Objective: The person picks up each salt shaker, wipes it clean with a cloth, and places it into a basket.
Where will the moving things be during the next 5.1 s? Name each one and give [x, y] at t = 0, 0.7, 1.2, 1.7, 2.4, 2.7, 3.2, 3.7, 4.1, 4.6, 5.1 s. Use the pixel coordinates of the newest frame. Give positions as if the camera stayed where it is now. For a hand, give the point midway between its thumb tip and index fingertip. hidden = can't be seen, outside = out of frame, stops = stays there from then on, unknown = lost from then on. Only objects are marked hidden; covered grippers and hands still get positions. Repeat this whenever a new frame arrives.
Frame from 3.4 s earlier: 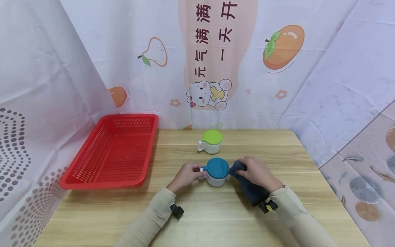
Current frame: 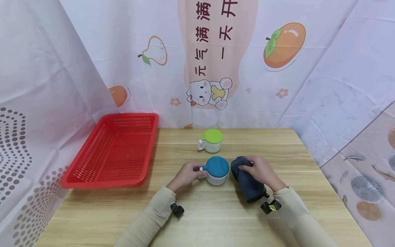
salt shaker with blue lid: [217, 170] [216, 170] [216, 170] [215, 170] [214, 169] [212, 167] [208, 164] [206, 161] [202, 158] [197, 153] [191, 147]
left hand: [205, 174] [205, 174] [204, 173] [203, 172] [201, 171] [200, 170] [195, 166] [193, 163] [189, 159] [184, 154] [177, 148]
right hand: [238, 167] [243, 164] [245, 166] [245, 165] [245, 165] [245, 165] [246, 166] stops

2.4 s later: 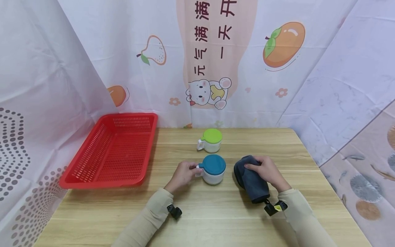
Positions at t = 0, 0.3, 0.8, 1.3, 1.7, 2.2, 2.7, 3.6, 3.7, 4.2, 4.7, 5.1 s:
salt shaker with blue lid: [213, 169] [211, 167] [208, 164] [206, 161] [202, 158] [197, 153] [191, 147] [173, 133] [170, 133] [161, 127] [150, 123] [142, 119]
left hand: [201, 171] [199, 170] [194, 166] [193, 163] [188, 159] [183, 154] [176, 148] [158, 135] [155, 134] [146, 129] [136, 125] [127, 121]

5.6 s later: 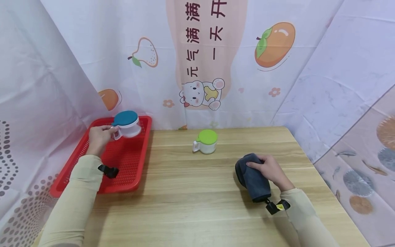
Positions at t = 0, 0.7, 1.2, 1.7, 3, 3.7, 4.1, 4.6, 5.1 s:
salt shaker with blue lid: [127, 123] [116, 127] [112, 131] [111, 133] [111, 137] stops
left hand: [113, 126] [102, 131] [99, 135] [99, 138] [99, 142] [97, 145] [102, 148] [101, 144] [104, 133]

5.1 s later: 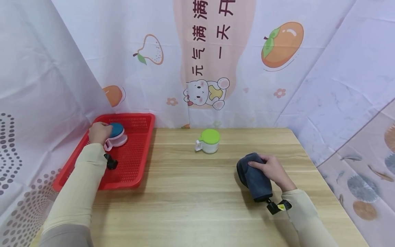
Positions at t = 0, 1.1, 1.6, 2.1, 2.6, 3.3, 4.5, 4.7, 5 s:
left hand: [107, 129] [149, 112] [165, 116] [174, 120] [180, 123] [187, 132] [193, 141] stops

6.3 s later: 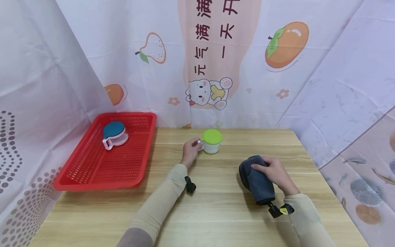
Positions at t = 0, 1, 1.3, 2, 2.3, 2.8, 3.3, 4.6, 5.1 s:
salt shaker with green lid: [212, 141] [211, 144] [213, 146] [211, 158] [211, 162] [211, 164] stops
left hand: [201, 141] [200, 144] [200, 146] [198, 159] [198, 162] [198, 164] stops

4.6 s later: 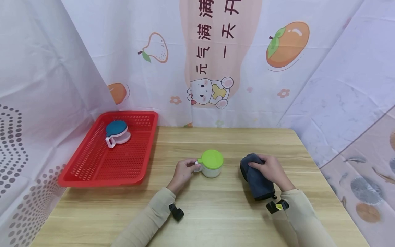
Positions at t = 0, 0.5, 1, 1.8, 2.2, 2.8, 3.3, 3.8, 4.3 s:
dark gray cloth: [257, 177] [256, 177] [253, 174] [249, 170] [246, 168] [242, 165] [235, 163] stops
right hand: [249, 162] [248, 162] [245, 158] [240, 155] [237, 154] [230, 153] [225, 153] [217, 161] [216, 162]

